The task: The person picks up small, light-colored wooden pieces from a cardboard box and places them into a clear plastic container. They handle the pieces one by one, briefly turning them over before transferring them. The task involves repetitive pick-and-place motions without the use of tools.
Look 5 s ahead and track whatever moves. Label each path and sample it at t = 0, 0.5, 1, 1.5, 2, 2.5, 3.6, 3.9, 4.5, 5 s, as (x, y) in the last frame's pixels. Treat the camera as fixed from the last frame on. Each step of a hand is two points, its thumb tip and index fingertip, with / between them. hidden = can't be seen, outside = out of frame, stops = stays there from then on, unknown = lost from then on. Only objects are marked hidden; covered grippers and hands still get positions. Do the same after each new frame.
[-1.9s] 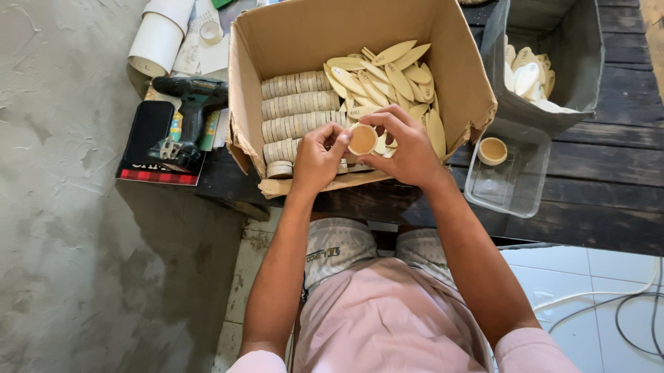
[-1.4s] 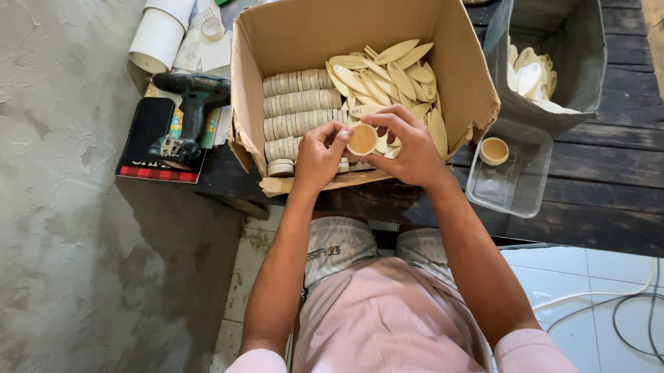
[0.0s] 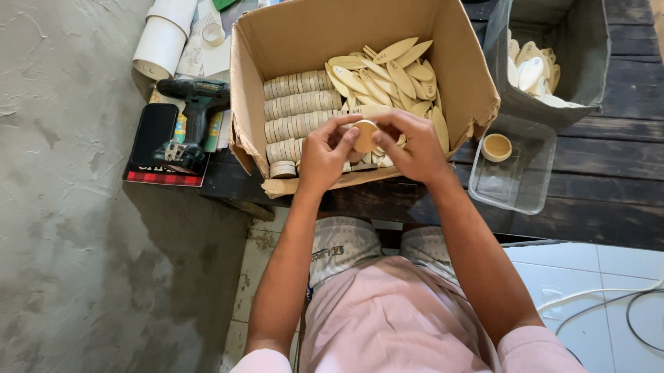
round wooden lid: (364, 136) (370, 131) (362, 135) (423, 148) (500, 142) stops
round wooden lid: hidden hidden hidden (365, 167) (365, 167) (365, 167) (358, 167) (362, 146) (362, 125) (362, 122)
left hand: (357, 130)/(361, 119) (356, 134)/(361, 132) (352, 129)/(355, 140) (349, 124)/(357, 129) (343, 126)/(350, 132) (343, 127)/(349, 131) (313, 119)/(324, 122) (344, 134)/(351, 123) (348, 133)/(351, 108) (358, 143)/(354, 107)
right hand: (371, 134)/(372, 127) (380, 125)/(376, 137) (362, 148)/(367, 115) (409, 164)/(436, 134) (492, 149)/(513, 137) (485, 161)/(509, 142) (362, 167)/(361, 165) (373, 136)/(366, 136) (366, 145)/(363, 103) (371, 141)/(369, 103)

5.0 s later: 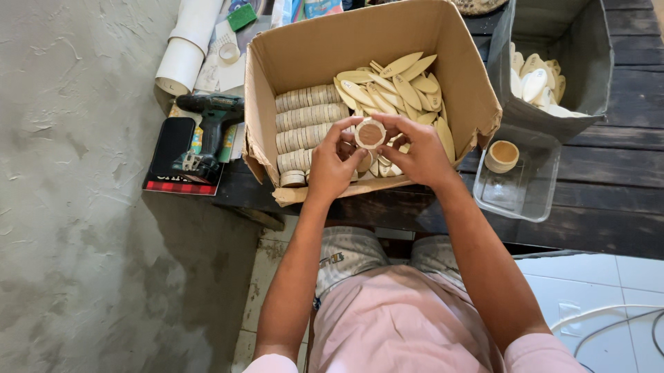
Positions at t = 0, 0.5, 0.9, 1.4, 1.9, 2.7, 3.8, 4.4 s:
round wooden lid: (369, 134) (370, 143) (366, 142) (370, 137) (370, 132) (369, 133) (517, 144) (509, 152)
left hand: (365, 154)/(361, 119) (358, 139)/(364, 140) (354, 137)/(363, 141) (363, 147)/(364, 128) (363, 145)/(364, 141) (366, 138)/(368, 141) (354, 135)/(353, 122) (339, 133)/(341, 122)
right hand: (378, 152)/(375, 116) (382, 144)/(371, 123) (372, 158)/(368, 122) (374, 146)/(371, 125) (384, 134)/(377, 124) (382, 136)/(377, 125) (508, 151)/(532, 135) (491, 165)/(513, 145)

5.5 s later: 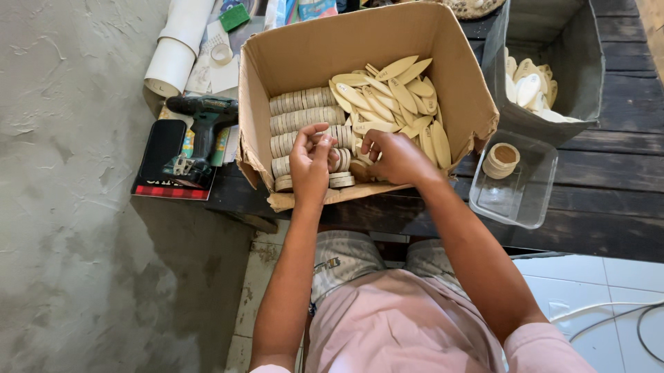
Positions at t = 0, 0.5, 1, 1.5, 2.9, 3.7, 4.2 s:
left hand: (327, 137)/(328, 127) (379, 168)/(368, 131) (370, 163)/(358, 125) (357, 145)/(362, 141) (349, 139)/(350, 137) (356, 147)/(357, 132) (357, 147)/(349, 141)
right hand: (368, 174)/(370, 154) (383, 151)/(379, 145) (371, 156)/(370, 130) (374, 157)/(376, 127) (363, 165)/(364, 128) (372, 152)/(371, 118) (381, 141)/(372, 151)

